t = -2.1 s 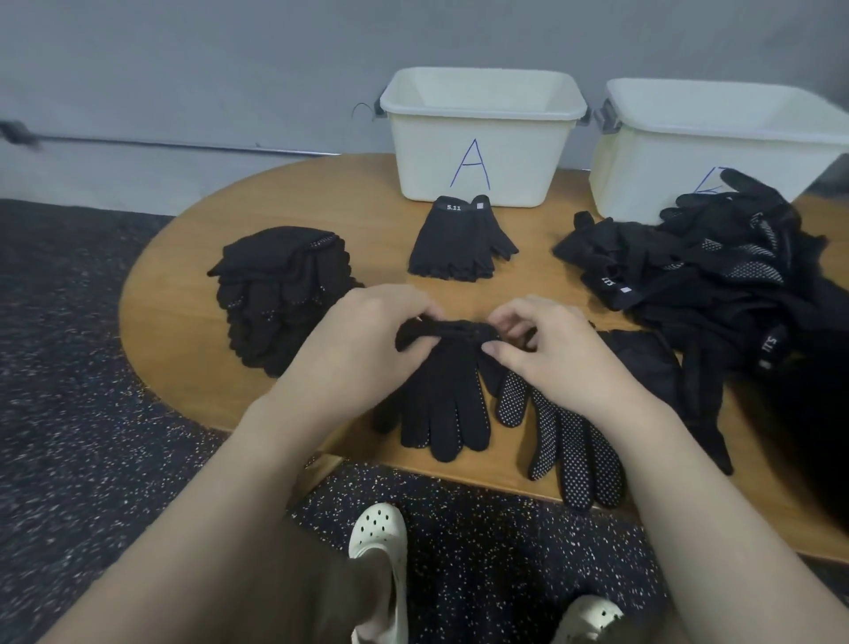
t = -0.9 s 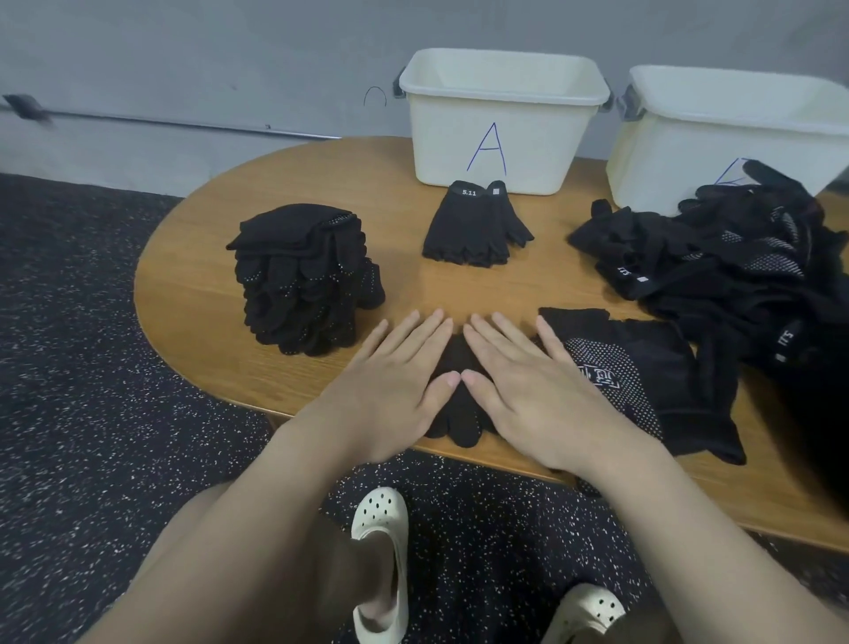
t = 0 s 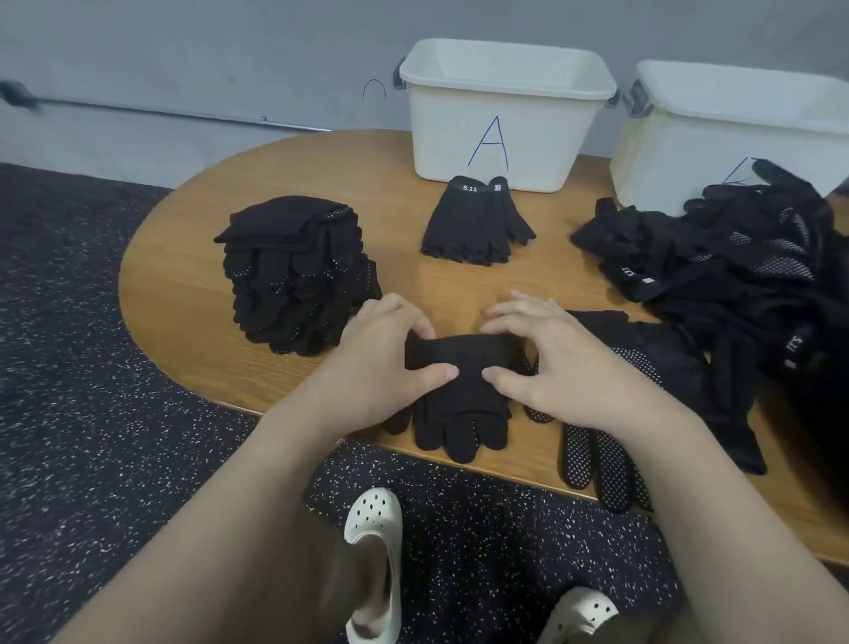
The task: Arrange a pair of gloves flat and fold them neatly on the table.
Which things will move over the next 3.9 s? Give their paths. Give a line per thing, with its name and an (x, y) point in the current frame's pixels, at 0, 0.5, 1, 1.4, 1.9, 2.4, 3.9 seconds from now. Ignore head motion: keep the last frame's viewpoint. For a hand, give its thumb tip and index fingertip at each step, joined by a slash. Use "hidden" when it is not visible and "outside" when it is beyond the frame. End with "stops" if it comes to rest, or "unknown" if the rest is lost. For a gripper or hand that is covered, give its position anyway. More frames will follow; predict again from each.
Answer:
pair of black full-finger gloves: (462, 388) (444, 338) (330, 200) (312, 204) (321, 236) (321, 254) (286, 231)
black glove with white dots: (614, 405) (614, 405) (614, 405) (614, 405) (614, 405) (614, 405) (600, 382)
black fingerless glove: (692, 388) (692, 388) hidden hidden hidden hidden (665, 373)
left hand: (454, 368)/(435, 350) (438, 329)/(426, 306) (273, 174)/(282, 162) (234, 173)/(233, 178) (223, 204)/(223, 214) (260, 213)/(284, 179) (602, 372)/(601, 299)
right hand: (480, 367)/(475, 328) (476, 329)/(500, 326) (332, 190)/(331, 159) (296, 164)/(309, 156) (306, 188)/(334, 179) (287, 211)/(298, 182) (659, 359)/(634, 313)

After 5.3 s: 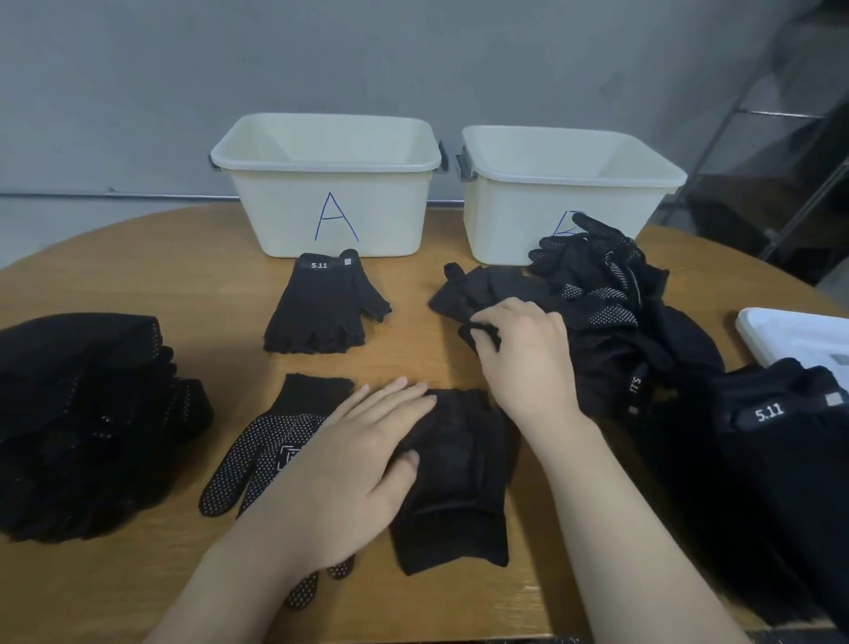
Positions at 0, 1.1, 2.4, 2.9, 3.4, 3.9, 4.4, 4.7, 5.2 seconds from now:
black fingerless glove: (454, 478) (464, 601) stops
black fingerless glove: (488, 308) (376, 329) (365, 459) (314, 422) (429, 430) (432, 445) (448, 445) (446, 458) (453, 477)
black fingerless glove with 5.11 strap: hidden (473, 371) (509, 438) stops
left hand: (418, 440)/(442, 382) (362, 311)/(375, 327) (326, 461)/(360, 425) (295, 410)/(304, 375) (470, 518)/(460, 404) (380, 414)/(400, 393) (401, 415)/(407, 399) (398, 429)/(401, 439) (405, 435)/(384, 409)
right hand: (480, 332)/(475, 324) (468, 372)/(474, 333) (415, 439)/(400, 424) (467, 413)/(462, 407) (455, 396)/(431, 396) (483, 382)/(447, 388) (487, 410)/(474, 411) (481, 412)/(474, 420) (491, 433)/(501, 447)

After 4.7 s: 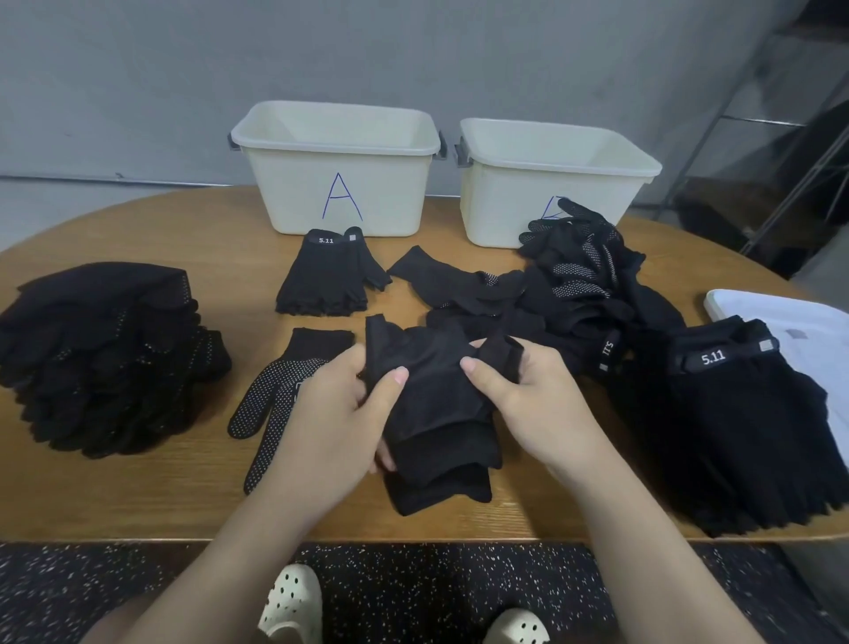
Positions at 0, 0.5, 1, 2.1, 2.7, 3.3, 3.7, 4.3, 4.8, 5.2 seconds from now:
black fingerless glove: (438, 396) (441, 414) (442, 417) (456, 423) stops
black fingerless glove with 5.11 strap: (488, 323) (488, 323) (488, 323) (461, 322) (464, 317) (491, 313) (477, 286) (434, 369) (471, 300) (469, 366)
left hand: (397, 366)/(399, 377) (403, 373)/(385, 353) (440, 434)/(430, 367) (440, 405)/(443, 362) (451, 331)/(433, 351) (457, 293)/(454, 307) (423, 283)/(432, 255) (423, 312)/(436, 315) (436, 282)/(438, 256) (439, 371)/(445, 345)
right hand: (469, 356)/(463, 363) (478, 377)/(486, 389) (445, 416)/(438, 368) (476, 336)/(473, 314) (470, 334)/(474, 311) (489, 342)/(490, 298) (512, 287)/(496, 290) (475, 361)/(470, 343) (516, 298)/(510, 284) (520, 358)/(505, 347)

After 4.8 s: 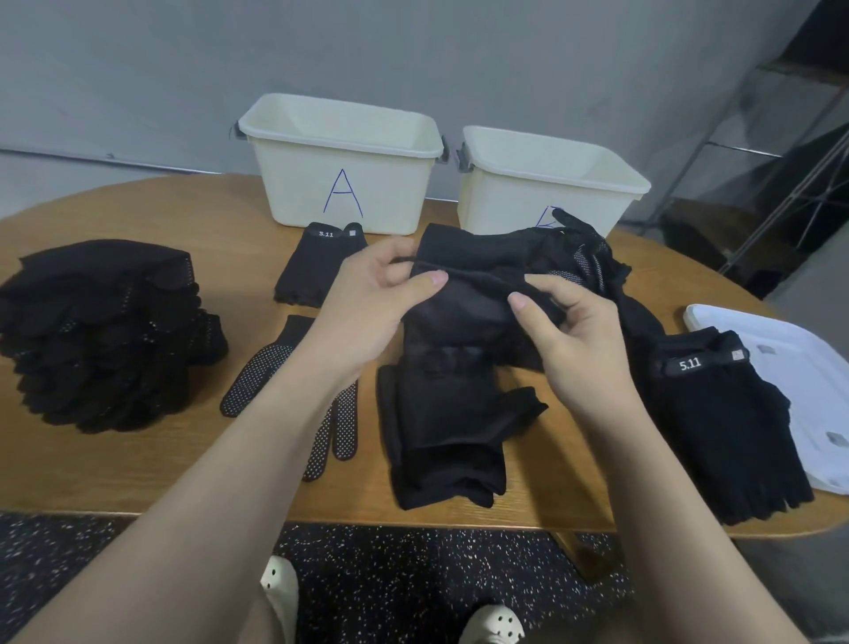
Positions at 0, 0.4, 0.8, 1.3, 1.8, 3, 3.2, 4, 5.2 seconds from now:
black fingerless glove: (451, 414) (451, 414) (451, 414) (451, 414) (451, 414) (451, 414) (451, 414) (451, 414) (451, 436)
black fingerless glove with 5.11 strap: (475, 295) (472, 351) (455, 426) (455, 429) (460, 433) (458, 426) (461, 427) (458, 421) (452, 401)
left hand: (437, 279)/(439, 255) (436, 364)/(443, 339) (420, 434)/(433, 423) (403, 375)/(412, 376) (422, 384)/(424, 364) (457, 439)/(449, 378) (449, 440)/(447, 377) (472, 452)/(468, 433) (430, 410)/(432, 386)
right hand: (512, 299)/(508, 285) (513, 356)/(499, 344) (510, 438)/(489, 411) (530, 402)/(511, 390) (495, 379)/(496, 378) (477, 438)/(456, 391) (488, 441)/(474, 390) (498, 470)/(474, 416) (479, 400)/(472, 390)

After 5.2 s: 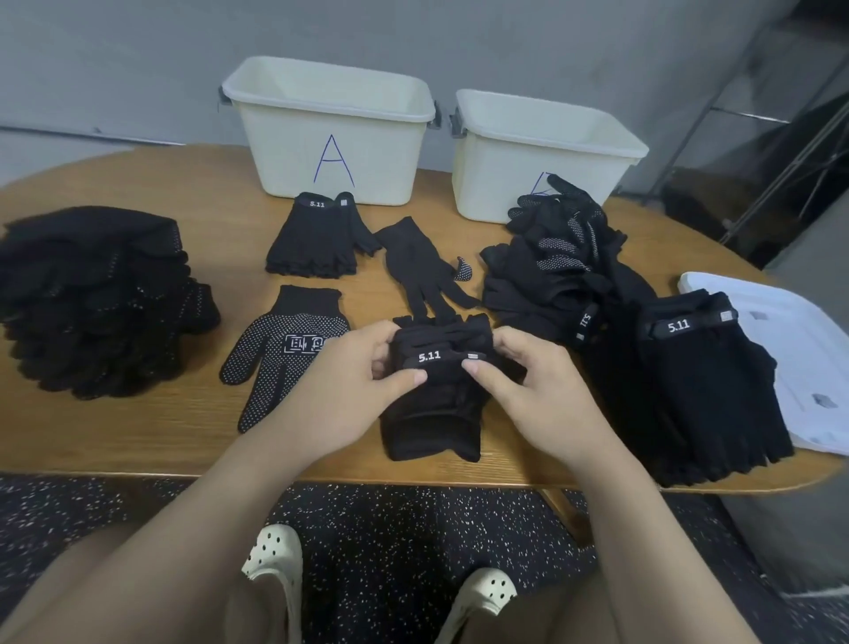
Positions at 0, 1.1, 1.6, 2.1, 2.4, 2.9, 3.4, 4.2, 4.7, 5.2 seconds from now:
black fingerless glove with 5.11 strap: (440, 361) (767, 350) (742, 354) (733, 355) (713, 346) (679, 354) (715, 348) stops
black glove with white dots: (419, 266) (419, 266) (419, 266) (419, 266) (419, 266) (419, 266) (419, 266) (427, 277) (416, 236) (355, 263)
left hand: (421, 374)/(423, 350) (701, 323)/(659, 365) (680, 320)/(646, 383) (679, 319)/(648, 356) (684, 349)/(686, 268) (652, 360)/(654, 291) (395, 326)/(392, 299) (367, 291)/(362, 261) (362, 250)/(355, 232) (328, 240)/(334, 250)
right hand: (469, 362)/(462, 354) (783, 274)/(754, 302) (748, 282)/(731, 297) (764, 286)/(773, 245) (697, 346)/(703, 278) (674, 364)/(681, 298) (609, 261)/(592, 226) (401, 234)/(425, 233) (409, 184)/(429, 179) (346, 181)/(387, 185)

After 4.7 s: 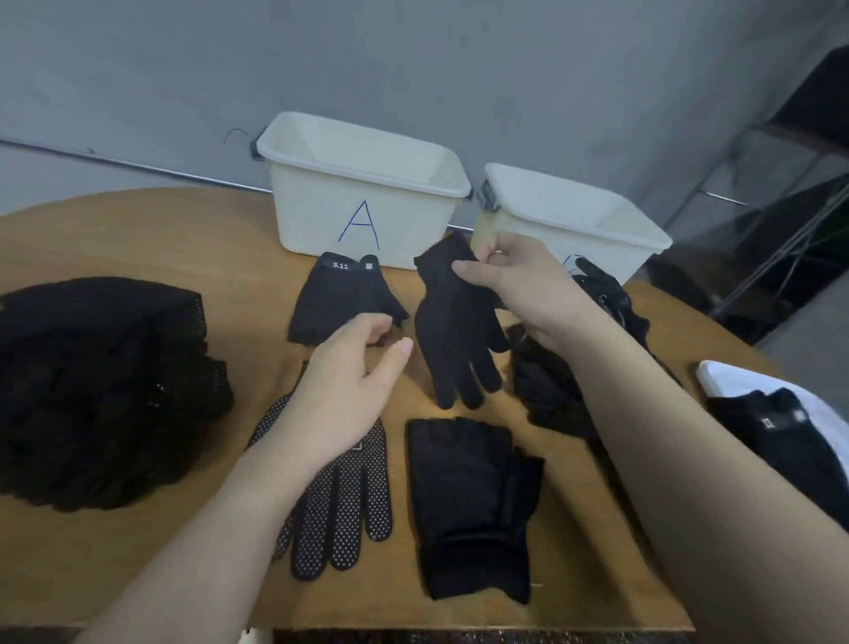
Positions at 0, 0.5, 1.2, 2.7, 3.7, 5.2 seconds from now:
black glove with white dots: (458, 321) (434, 391) (358, 401) (375, 412) (346, 453) (326, 468)
left hand: (406, 339)/(394, 312) (415, 370)/(409, 370) (352, 357)/(348, 391) (363, 385)/(388, 365) (300, 392)/(305, 410) (271, 457)/(256, 434)
right hand: (457, 268)/(481, 268) (452, 314)/(494, 318) (370, 380)/(365, 354) (361, 401)/(361, 356) (356, 385)/(374, 416) (304, 453)/(306, 386)

